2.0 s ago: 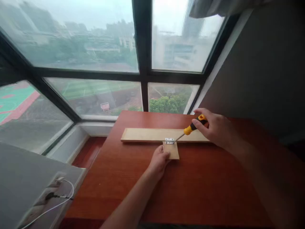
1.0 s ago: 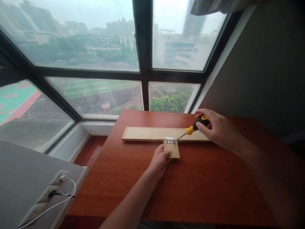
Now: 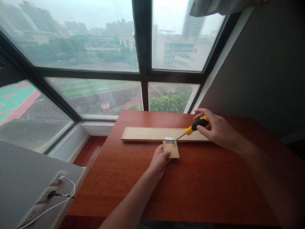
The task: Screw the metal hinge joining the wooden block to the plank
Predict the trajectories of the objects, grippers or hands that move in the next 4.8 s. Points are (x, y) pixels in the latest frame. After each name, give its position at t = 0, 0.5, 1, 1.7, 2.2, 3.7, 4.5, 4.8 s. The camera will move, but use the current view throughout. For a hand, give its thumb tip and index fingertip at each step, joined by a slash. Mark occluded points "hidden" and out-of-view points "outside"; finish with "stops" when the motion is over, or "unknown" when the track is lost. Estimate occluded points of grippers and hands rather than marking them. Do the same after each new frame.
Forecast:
right hand: (196, 125)/(193, 113) (195, 124)/(192, 113) (195, 125)/(191, 112) (189, 124)/(189, 113) (187, 123)/(189, 113) (189, 122)/(190, 112) stops

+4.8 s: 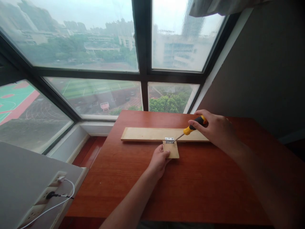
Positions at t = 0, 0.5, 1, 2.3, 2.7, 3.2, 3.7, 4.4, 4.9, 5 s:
yellow and black screwdriver: (188, 130) (189, 130) (190, 131) (190, 133) (189, 133) (199, 128) (195, 138) (190, 141) stops
small hinged wooden block: (171, 150) (171, 150) (171, 150) (171, 150) (171, 150) (171, 150) (169, 149) (170, 144) (167, 132) (167, 133)
left hand: (173, 152)/(171, 145) (172, 152)/(171, 145) (172, 152)/(171, 146) (172, 152)/(171, 146) (172, 152)/(171, 145) (172, 152)/(171, 146) (170, 152)/(168, 147) (166, 152)/(165, 145) (162, 128)/(162, 129) (162, 128)/(162, 130)
right hand: (191, 122)/(195, 115) (196, 122)/(195, 113) (193, 121)/(203, 125) (194, 122)/(197, 123) (193, 123)/(196, 123) (212, 119)/(211, 123) (195, 145)/(190, 139) (186, 143)/(186, 146) unknown

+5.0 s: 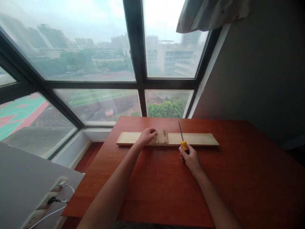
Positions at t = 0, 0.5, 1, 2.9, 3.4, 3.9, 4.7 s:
yellow and black screwdriver: (184, 145) (184, 145) (184, 145) hidden (202, 140) (200, 138) (196, 135)
small hinged wooden block: (162, 137) (162, 137) (163, 143) (172, 149) (188, 141) stops
long wooden plank: (170, 139) (170, 139) (170, 139) (176, 135) (190, 129) stops
left hand: (157, 133)/(157, 135) (157, 134)/(157, 136) (158, 142)/(159, 141) (157, 140)/(160, 136) (173, 133)/(175, 130) (174, 135)/(175, 128) (164, 153)/(169, 147)

